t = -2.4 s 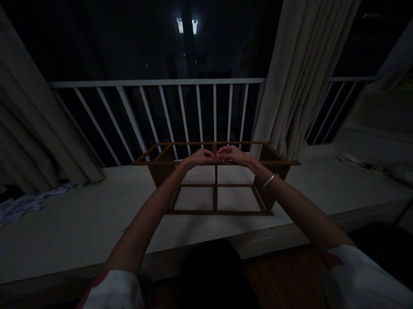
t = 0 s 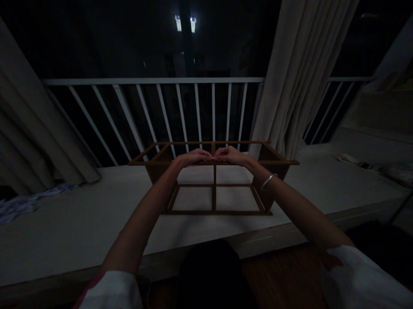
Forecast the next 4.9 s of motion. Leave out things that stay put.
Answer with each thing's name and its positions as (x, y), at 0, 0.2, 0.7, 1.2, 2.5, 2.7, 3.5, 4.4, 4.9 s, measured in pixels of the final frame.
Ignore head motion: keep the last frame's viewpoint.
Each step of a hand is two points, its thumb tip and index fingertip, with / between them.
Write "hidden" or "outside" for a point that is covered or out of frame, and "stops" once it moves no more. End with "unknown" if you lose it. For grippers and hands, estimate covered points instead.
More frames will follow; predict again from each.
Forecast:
left hand: (211, 159)/(213, 159) (212, 159)/(214, 160) (213, 158)/(213, 157) (213, 157)/(210, 151) (214, 158)/(215, 158) (214, 157)/(215, 158) (214, 158)/(212, 158) (214, 157)/(215, 158) (214, 157)/(215, 160)

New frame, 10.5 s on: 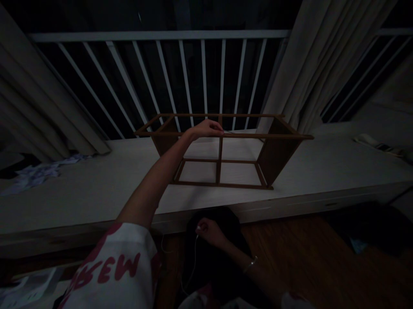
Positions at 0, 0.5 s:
right hand: (200, 232)/(199, 229) (201, 225)/(201, 220)

